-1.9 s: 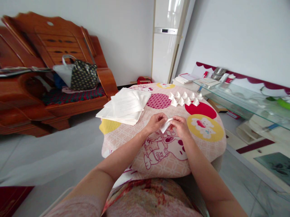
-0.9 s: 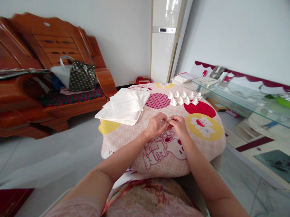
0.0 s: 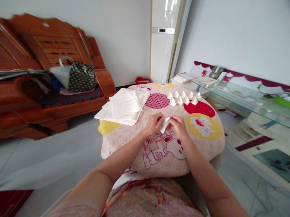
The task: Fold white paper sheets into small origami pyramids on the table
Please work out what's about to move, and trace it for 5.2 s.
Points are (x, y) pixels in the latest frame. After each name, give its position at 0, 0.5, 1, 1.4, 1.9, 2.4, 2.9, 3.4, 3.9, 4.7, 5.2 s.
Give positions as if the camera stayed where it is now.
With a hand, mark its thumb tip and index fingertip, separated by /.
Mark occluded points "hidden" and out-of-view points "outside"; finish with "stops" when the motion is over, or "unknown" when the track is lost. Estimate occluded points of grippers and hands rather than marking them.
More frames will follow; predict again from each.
small folded white paper: (165, 125) (165, 126) (164, 128) (169, 122) (166, 116) (165, 121) (166, 123) stops
left hand: (164, 119)/(162, 123) (168, 118)/(164, 122) (170, 119)/(165, 123) (167, 119)/(163, 123) (162, 117)/(161, 115) (164, 121)/(165, 120) (167, 123)/(165, 120) (166, 120)/(165, 120) (166, 121)/(164, 122) (166, 122)/(164, 123) (165, 120)/(167, 118)
right hand: (167, 119)/(167, 122) (169, 118)/(169, 122) (168, 120)/(169, 122) (176, 114)/(178, 120) (177, 117)/(178, 118) (172, 117)/(169, 114) (170, 119)/(169, 120) (170, 118)/(171, 119) (168, 119)/(169, 121) stops

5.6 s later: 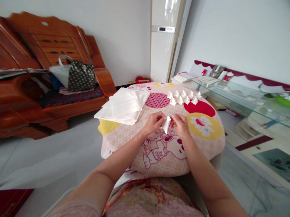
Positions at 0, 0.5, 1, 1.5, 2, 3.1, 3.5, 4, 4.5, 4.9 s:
small folded white paper: (166, 124) (166, 126) (168, 123) (167, 120) (165, 118) (166, 117) (165, 120) (164, 119) (163, 119) (168, 119)
left hand: (168, 118)/(164, 121) (170, 119)/(164, 123) (167, 116)/(165, 120) (167, 118)/(164, 122) (165, 118)/(165, 112) (164, 115)/(160, 117) (163, 115)/(160, 119) (167, 120)/(165, 119) (162, 111)/(159, 120) (166, 120)/(161, 123)
right hand: (171, 115)/(171, 122) (169, 118)/(170, 122) (175, 115)/(177, 121) (174, 115)/(173, 120) (171, 118)/(171, 116) (170, 116)/(170, 116) (170, 117)/(173, 123) (167, 117)/(169, 123) (167, 122)/(169, 123) (172, 116)/(173, 118)

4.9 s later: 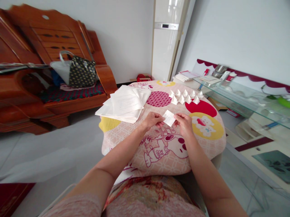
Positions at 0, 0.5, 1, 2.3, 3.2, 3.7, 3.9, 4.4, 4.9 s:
small folded white paper: (169, 118) (167, 123) (165, 124) (165, 126) (167, 126) (164, 120) (165, 120) (165, 121) (164, 117)
left hand: (167, 119)/(163, 122) (170, 121)/(165, 123) (166, 119)/(161, 123) (163, 130)/(163, 124) (170, 130)/(166, 126) (165, 115)/(163, 118) (166, 116)/(164, 120) (166, 118)/(161, 122) (156, 118)/(162, 116)
right hand: (174, 115)/(175, 117) (169, 120)/(171, 124) (168, 122)/(168, 119) (169, 128)/(168, 125) (167, 124)/(170, 126) (169, 116)/(169, 121) (167, 120)/(170, 124) (169, 119)/(171, 123) (170, 119)/(169, 122)

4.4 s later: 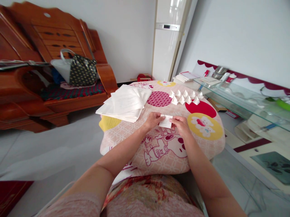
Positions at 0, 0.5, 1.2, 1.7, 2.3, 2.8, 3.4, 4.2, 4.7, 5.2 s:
left hand: (166, 118)/(161, 121) (156, 118)/(162, 115) (157, 125)/(162, 126) (160, 125)/(161, 127) (160, 124)/(160, 125) (163, 124)/(160, 127) (160, 122)/(157, 123) stops
right hand: (169, 119)/(171, 123) (170, 119)/(169, 122) (165, 130)/(163, 130) (167, 126)/(168, 131) (168, 127)/(170, 129) (168, 126)/(170, 130) (169, 126)/(170, 128) (170, 126)/(171, 129) (170, 128)/(171, 129) (172, 128)/(174, 128)

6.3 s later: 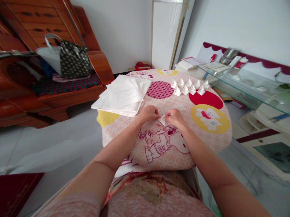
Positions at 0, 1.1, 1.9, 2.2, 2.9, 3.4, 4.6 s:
small folded white paper: (163, 120) (163, 121) (167, 120) (167, 120) (169, 113) stops
left hand: (159, 116)/(156, 117) (160, 117)/(158, 117) (158, 118)/(158, 117) (164, 119)/(162, 116) (170, 111)/(163, 110) (172, 112)/(162, 118) (170, 114)/(166, 113)
right hand: (164, 119)/(165, 119) (164, 119)/(165, 119) (177, 122)/(177, 122) (175, 118)/(176, 122) (180, 106)/(177, 116) (177, 111)/(177, 115) (175, 111)/(175, 114)

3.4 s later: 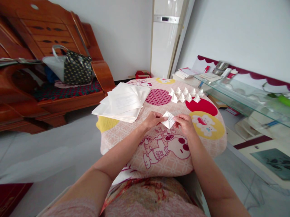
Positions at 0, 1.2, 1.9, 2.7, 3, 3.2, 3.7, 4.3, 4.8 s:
small folded white paper: (169, 120) (168, 119) (169, 118) (162, 128) stops
left hand: (170, 118)/(160, 124) (167, 121)/(164, 119) (164, 121)/(163, 119) (158, 131)/(160, 128) (158, 129)/(159, 131) (159, 128)/(158, 131) (161, 125)/(158, 127) stops
right hand: (174, 118)/(174, 122) (172, 118)/(172, 120) (169, 121)/(169, 123) (163, 130)/(164, 133) (163, 130)/(166, 133) (164, 130)/(166, 132) (167, 128)/(166, 129) stops

